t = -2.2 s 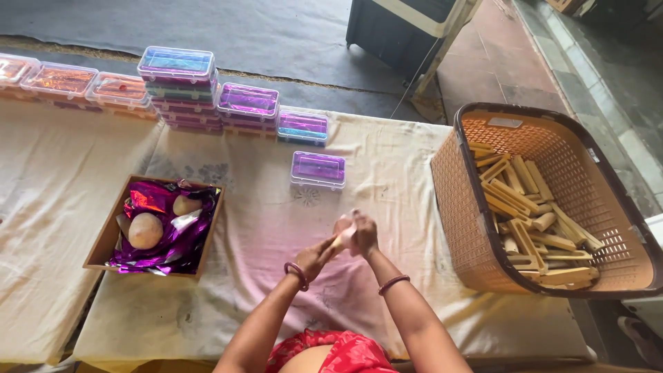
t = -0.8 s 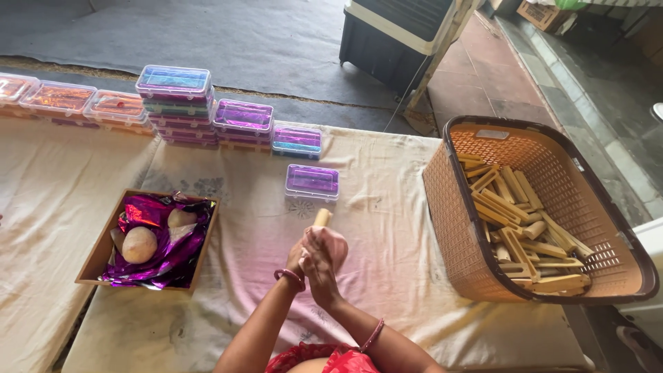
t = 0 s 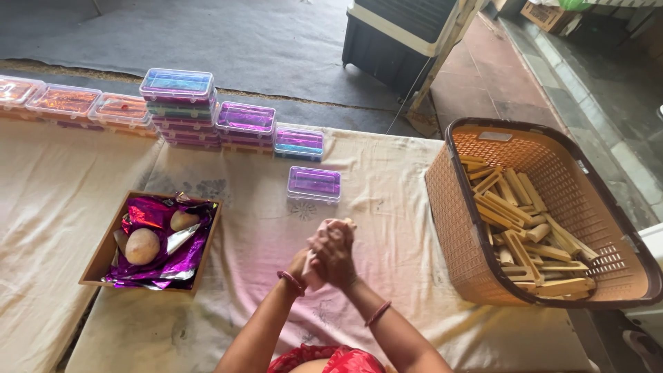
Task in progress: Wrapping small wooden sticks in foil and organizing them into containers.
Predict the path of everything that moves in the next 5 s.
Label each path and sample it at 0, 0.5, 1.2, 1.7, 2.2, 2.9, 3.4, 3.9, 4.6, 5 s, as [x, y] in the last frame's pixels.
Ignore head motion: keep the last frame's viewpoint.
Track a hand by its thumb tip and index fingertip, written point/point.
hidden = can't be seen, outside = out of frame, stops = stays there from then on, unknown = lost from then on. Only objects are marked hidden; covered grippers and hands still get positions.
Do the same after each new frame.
pink cloth: [327, 236] [355, 227] [344, 213] [320, 254] [320, 224] [351, 227] [318, 234] [347, 226] [351, 242] [322, 240]
flat wooden stick: [337, 249] [337, 249] [328, 251] [300, 231] [309, 253] [315, 247] stops
slotted wooden stick: [338, 251] [338, 251] [329, 253] [295, 233] [309, 256] [315, 250] stops
left hand: [318, 242]/[329, 240] [329, 249]/[335, 242] [320, 244]/[330, 242] [301, 231]/[294, 219] [302, 259]/[295, 250] [300, 256]/[294, 245] [291, 255]/[288, 245] [296, 255]/[292, 245] [301, 257]/[297, 248] [296, 262]/[294, 249]
right hand: [310, 253]/[310, 239] [359, 215]/[348, 221] [351, 206]/[354, 194] [308, 262]/[318, 237] [323, 234]/[320, 230] [344, 242]/[333, 231] [305, 252]/[291, 243] [343, 230]/[345, 217] [345, 241]/[341, 233] [297, 260]/[294, 240]

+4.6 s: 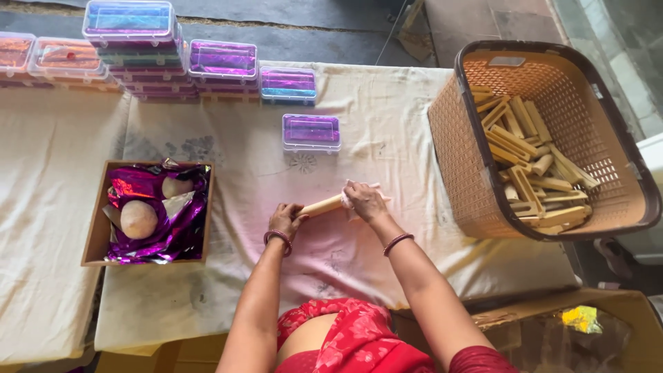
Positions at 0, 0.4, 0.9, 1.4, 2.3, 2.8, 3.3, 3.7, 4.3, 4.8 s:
pink cloth: [357, 198] [327, 199] [339, 195] [348, 195] [342, 190] [335, 196] [328, 212] [306, 197] [318, 185] [288, 234]
flat wooden stick: [321, 206] [319, 208] [317, 211] [313, 211] [310, 209] [304, 213] [313, 217] [295, 202] [309, 226] [295, 199]
slotted wooden stick: [321, 209] [320, 211] [318, 214] [313, 213] [311, 212] [305, 215] [300, 210] [297, 206] [308, 229] hidden
left hand: [307, 217]/[301, 208] [301, 222]/[298, 209] [303, 221]/[297, 212] [299, 218]/[291, 209] [302, 217]/[294, 208] [300, 221]/[293, 211] [312, 225]/[313, 204] [292, 200]/[296, 189] [305, 206]/[315, 210] [293, 200]/[299, 195]
right hand: [351, 197]/[346, 190] [304, 221]/[299, 202] [343, 199]/[340, 194] [339, 214]/[336, 196] [337, 212]/[333, 187] [330, 211]/[319, 199] [329, 217]/[316, 206] [309, 210]/[310, 188] [325, 173]/[326, 167] [297, 225]/[291, 211]

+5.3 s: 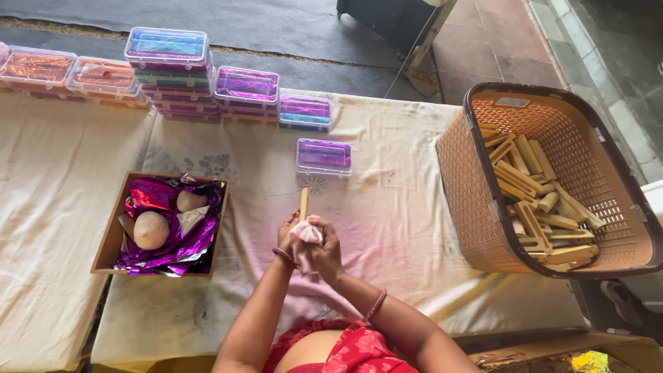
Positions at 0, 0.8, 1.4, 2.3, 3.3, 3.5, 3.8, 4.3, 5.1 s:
pink cloth: [305, 241] [317, 211] [313, 220] [322, 265] [328, 216] [305, 236] [328, 206] [315, 224] [335, 234]
flat wooden stick: [304, 207] [312, 222] [315, 206] [294, 206] [289, 224] stops
slotted wooden stick: hidden [314, 258] [314, 258] [314, 258] [322, 202] [301, 204] [306, 202] [315, 199] [291, 215]
left hand: [297, 214]/[301, 207] [310, 213]/[317, 203] [306, 210]/[314, 208] [298, 211]/[291, 205] [318, 213]/[325, 203] [291, 204]/[313, 210] [318, 215]/[326, 211] [312, 204]/[321, 203] [291, 235]/[278, 210]
right hand: [302, 237]/[310, 222] [313, 216]/[317, 209] [315, 213]/[319, 215] [311, 258]/[312, 253] [328, 208]/[330, 203] [312, 234]/[311, 230] [332, 198]/[333, 195] [317, 215]/[315, 215] [339, 228]/[341, 206]

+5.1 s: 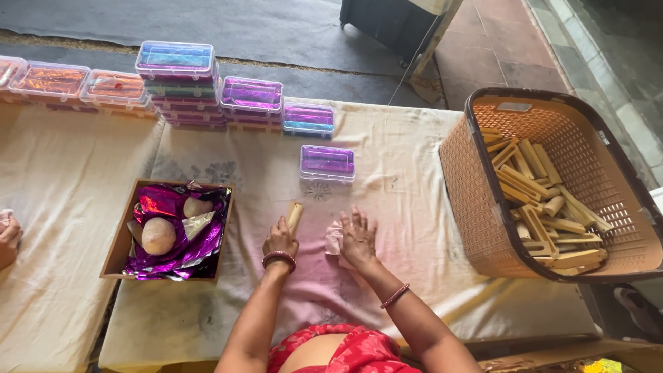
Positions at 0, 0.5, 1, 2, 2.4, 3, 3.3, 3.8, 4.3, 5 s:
pink cloth: [336, 238] [352, 240] [352, 240] [329, 226] [338, 191] [335, 226] [329, 229] [334, 230] [307, 243] [281, 240]
flat wooden stick: [289, 213] [289, 213] [303, 225] [307, 231] [327, 240] [310, 231] [308, 231] [302, 218] [334, 210] [328, 215]
slotted wooden stick: [293, 220] [311, 244] [315, 238] [314, 237] [327, 248] [305, 227] [307, 233] [303, 221] [336, 211] [328, 219]
left hand: [293, 239]/[280, 215] [302, 241]/[288, 222] [309, 228]/[302, 235] [302, 219]/[310, 213] [329, 224]/[337, 213] [317, 232]/[303, 210] [317, 242]/[311, 231] [303, 246]/[296, 234] [298, 245]/[293, 234] [296, 245]/[294, 236]
right hand: [340, 232]/[341, 210] [317, 238]/[322, 228] [311, 261]/[315, 238] [332, 238]/[326, 225] [339, 195]/[334, 186] [345, 238]/[336, 222] [337, 224]/[334, 218] [342, 230]/[333, 216] [312, 242]/[302, 226] [290, 246]/[288, 227]

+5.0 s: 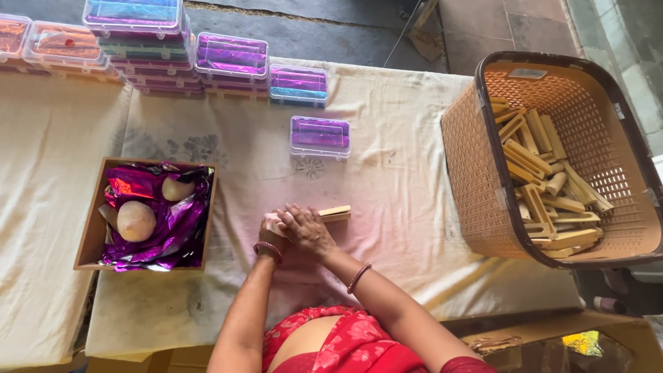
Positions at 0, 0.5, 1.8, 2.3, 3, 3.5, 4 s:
pink cloth: [276, 223] [337, 211] [307, 220] [358, 232] [333, 190] [312, 201] [344, 176]
flat wooden stick: [329, 212] [311, 217] [320, 214] [324, 213] [323, 197] [322, 184] [330, 210]
slotted wooden stick: [330, 218] [311, 220] [321, 216] [324, 217] [325, 199] [326, 185] [332, 213]
left hand: [292, 224]/[289, 216] [306, 228]/[295, 216] [299, 229]/[291, 217] [314, 229]/[312, 212] [324, 209]/[334, 203] [305, 197]/[324, 193] [328, 206]/[334, 192]
right hand: [286, 230]/[283, 211] [340, 225]/[338, 209] [303, 226]/[303, 208] [334, 219]/[334, 205] [316, 205]/[331, 179] [299, 234]/[307, 201] [346, 180]/[342, 178]

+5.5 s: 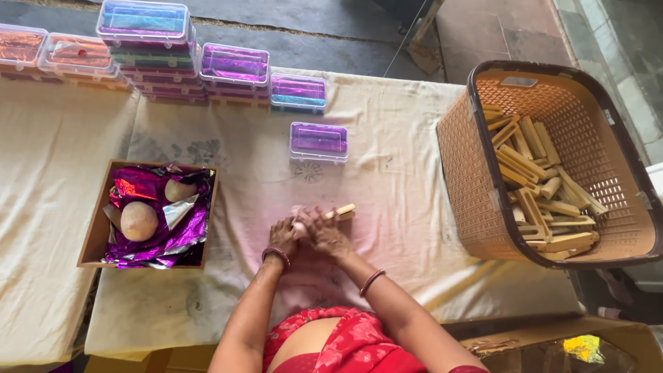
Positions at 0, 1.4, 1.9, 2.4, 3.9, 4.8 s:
pink cloth: [300, 223] [294, 222] [346, 216] [310, 222] [295, 219] [340, 201]
flat wooden stick: [338, 211] [338, 214] [324, 220] [344, 207] [341, 215] [328, 214]
slotted wooden stick: [340, 216] [340, 218] [325, 223] [346, 210] [343, 219] [330, 218]
left hand: [301, 239]/[301, 224] [303, 240]/[301, 222] [310, 235]/[306, 219] [307, 235]/[302, 221] [302, 238]/[300, 226] [326, 223]/[323, 209]
right hand: [302, 236]/[299, 215] [292, 243]/[288, 220] [343, 197]/[351, 199] [308, 232]/[309, 211] [292, 234]/[293, 214] [336, 210]/[334, 196]

